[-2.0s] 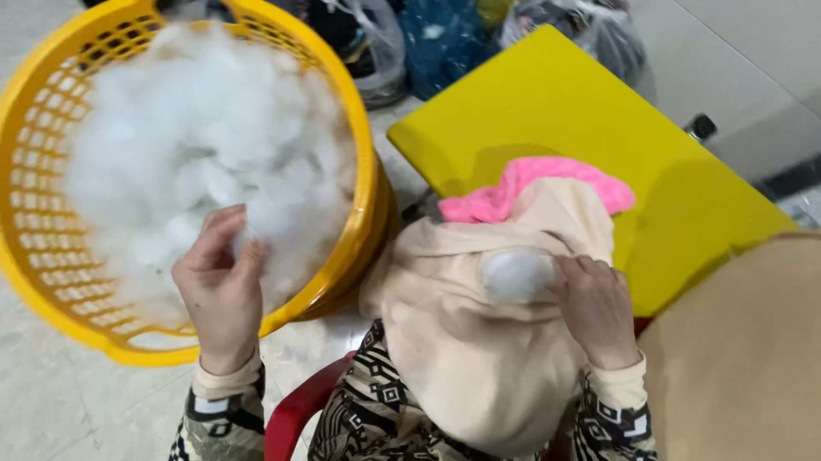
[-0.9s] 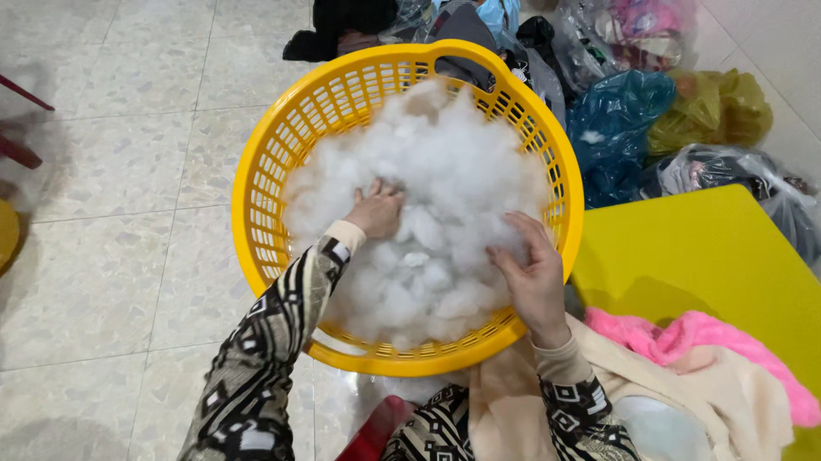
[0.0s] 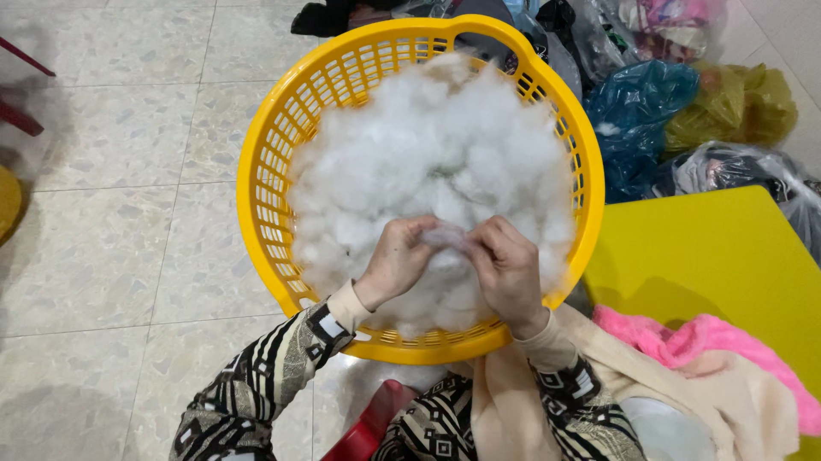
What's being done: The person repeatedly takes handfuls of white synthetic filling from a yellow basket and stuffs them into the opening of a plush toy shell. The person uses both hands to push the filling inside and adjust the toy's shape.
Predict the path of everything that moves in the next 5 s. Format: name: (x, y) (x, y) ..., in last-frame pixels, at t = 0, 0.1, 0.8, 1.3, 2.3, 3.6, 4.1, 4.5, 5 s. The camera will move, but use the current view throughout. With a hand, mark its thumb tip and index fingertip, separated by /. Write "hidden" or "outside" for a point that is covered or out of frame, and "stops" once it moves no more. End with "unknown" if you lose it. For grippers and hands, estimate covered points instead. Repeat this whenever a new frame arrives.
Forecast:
cream and pink plush toy shell: (661, 391) (661, 391) (661, 391) (661, 391) (661, 391) (661, 391) (661, 391) (661, 391) (642, 412)
tuft of white filling: (446, 243) (441, 237) (394, 203) (378, 195) (534, 215) hidden hidden hidden hidden
left hand: (442, 242)/(459, 227) (435, 236)/(451, 228) (396, 204)/(404, 193) (366, 188)/(370, 172) (451, 198)/(450, 160) (455, 210)/(443, 143) (435, 219)/(420, 161) (449, 204)/(447, 136) (641, 374)/(644, 358)
right hand: (462, 243)/(466, 237) (466, 227)/(470, 228) (449, 167)/(456, 129) (448, 202)/(444, 164) (520, 225)/(533, 188) (440, 192)/(453, 143) (434, 199)/(441, 160) (560, 245)/(598, 176) (662, 430)/(684, 411)

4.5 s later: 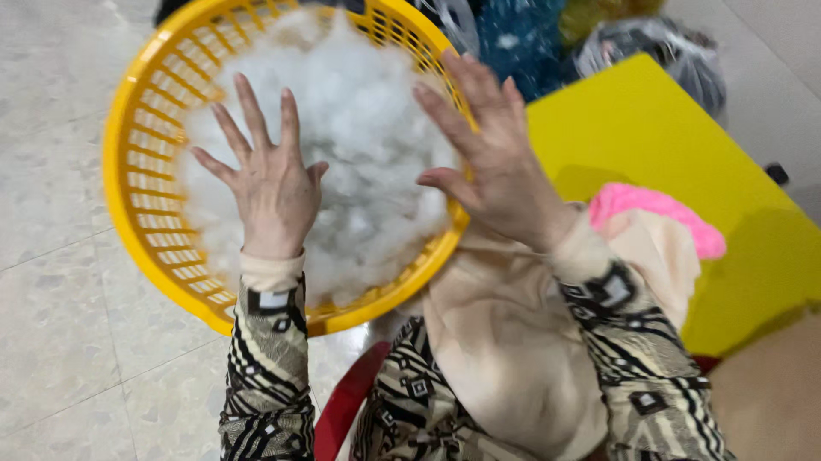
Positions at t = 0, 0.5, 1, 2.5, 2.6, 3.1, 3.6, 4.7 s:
cream and pink plush toy shell: (545, 314) (569, 309) (558, 305) (562, 307) (564, 308) (556, 311) (567, 315) (577, 304)
tuft of white filling: hidden hidden hidden hidden hidden (598, 294) (603, 286) (456, 246)
left hand: (325, 171)/(288, 100) (561, 274)/(560, 258) (544, 253)/(553, 249) (558, 264)/(564, 256) (556, 259)/(563, 254) (562, 257)/(557, 252) (584, 323)/(592, 234) (273, 170)/(276, 168)
right hand: (427, 181)/(429, 98) (588, 318)/(602, 295) (553, 285)/(596, 259) (600, 289)/(601, 270) (607, 291)/(613, 278) (611, 314)/(619, 308) (619, 297)/(613, 271) (467, 232)/(456, 229)

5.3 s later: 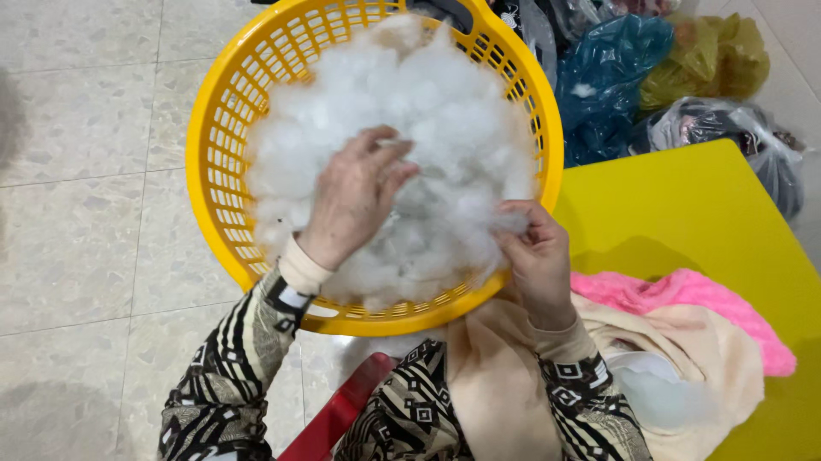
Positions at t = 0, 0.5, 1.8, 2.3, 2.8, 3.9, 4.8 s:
cream and pink plush toy shell: (616, 365) (616, 365) (616, 365) (616, 365) (553, 352) (580, 340) (579, 341)
left hand: (406, 180)/(406, 151) (340, 107)/(341, 71) (337, 213)/(344, 159) (362, 177)/(340, 117) (464, 439)/(528, 387) (499, 373)/(499, 352) (511, 377)/(509, 315)
right hand: (495, 232)/(499, 210) (503, 238)/(498, 219) (441, 207)/(442, 165) (481, 193)/(449, 134) (508, 172)/(502, 128) (505, 452)/(506, 422) (518, 366)/(529, 347)

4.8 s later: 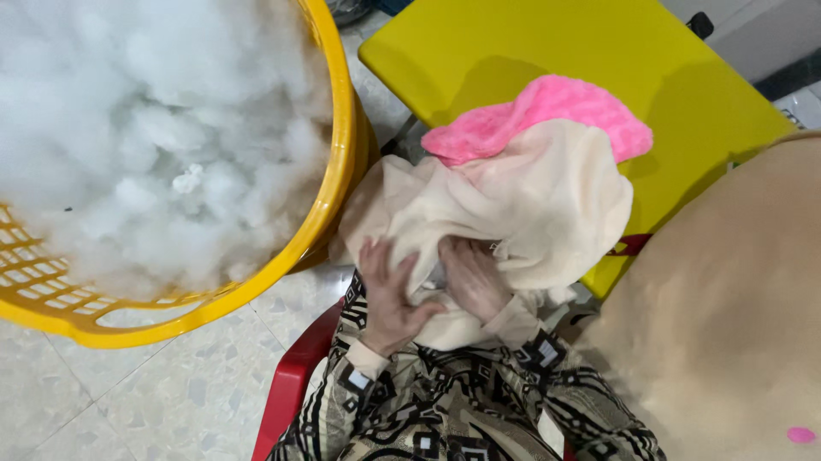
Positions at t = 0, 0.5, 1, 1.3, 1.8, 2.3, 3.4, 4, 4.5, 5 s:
cream and pink plush toy shell: (488, 218) (476, 224) (472, 215) (476, 222) (483, 217) (490, 230) (392, 214) stops
clump of white filling: hidden (515, 223) (501, 193) (486, 217) (489, 243) (223, 142) (245, 145) (293, 49) (162, 272) (151, 275)
left hand: (435, 294)/(398, 243) (434, 288)/(418, 246) (415, 340)/(425, 338) (445, 305)/(427, 262) (458, 263)/(460, 246) (220, 183)/(221, 171) outside (216, 127)/(177, 78) (75, 282)/(113, 226) (173, 272)/(143, 233)
right hand: (449, 271)/(451, 247) (510, 246)/(517, 221) (510, 193)/(508, 176) (501, 239)/(516, 193) (469, 282)/(523, 200) (494, 305)/(504, 231) (231, 157)/(216, 116) (298, 82)/(287, 31) (198, 268)/(144, 257) (133, 206)/(98, 199)

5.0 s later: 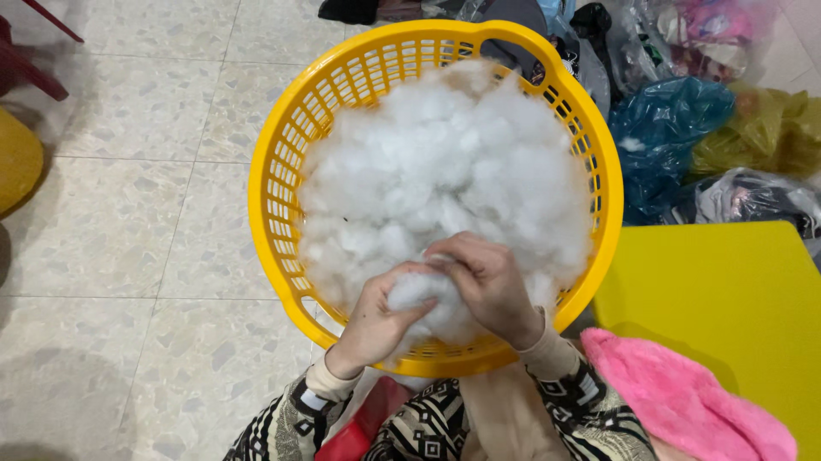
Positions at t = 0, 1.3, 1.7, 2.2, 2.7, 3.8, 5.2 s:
clump of white filling: (426, 297) (419, 269) (472, 290) (569, 253) (494, 278) (374, 241) (528, 260)
left hand: (433, 303)/(441, 267) (408, 257)/(373, 201) (383, 112)/(386, 68) (478, 221)/(478, 186) (508, 315)/(500, 206) (378, 233)/(380, 216) (459, 222)/(446, 186)
right hand: (459, 252)/(449, 236) (418, 263)/(420, 234) (476, 299)/(467, 285) (552, 259)/(590, 219) (512, 281)/(525, 242) (428, 228)/(420, 208) (525, 254)/(534, 232)

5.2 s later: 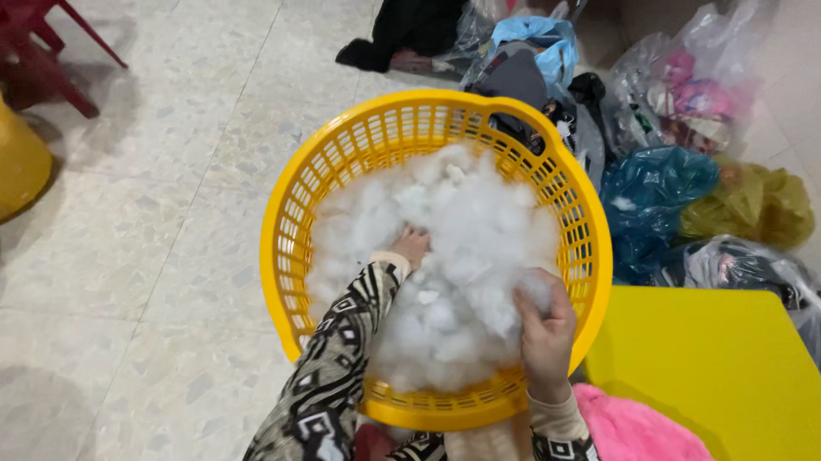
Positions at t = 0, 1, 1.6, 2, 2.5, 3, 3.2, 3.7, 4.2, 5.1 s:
clump of white filling: (523, 295) (414, 291) (382, 266) (390, 279) (508, 269) (545, 266) (541, 272) (469, 277) (382, 243) (429, 247)
left hand: (457, 255)/(445, 221) (418, 299)/(422, 280) (389, 267)/(383, 246) (375, 261)/(391, 291) (386, 135)/(392, 98) (432, 205)/(431, 174) (434, 190)/(437, 146) (474, 280)/(482, 254) (380, 226)/(389, 218) (405, 235)/(422, 222)
right hand: (521, 289)/(530, 269) (670, 188)/(663, 172) (443, 245)/(442, 229) (445, 246)/(457, 184) (504, 274)/(509, 255) (524, 275)/(559, 248) (516, 279)/(553, 249) (464, 301)/(484, 257) (562, 214)/(570, 210) (443, 266)/(454, 201)

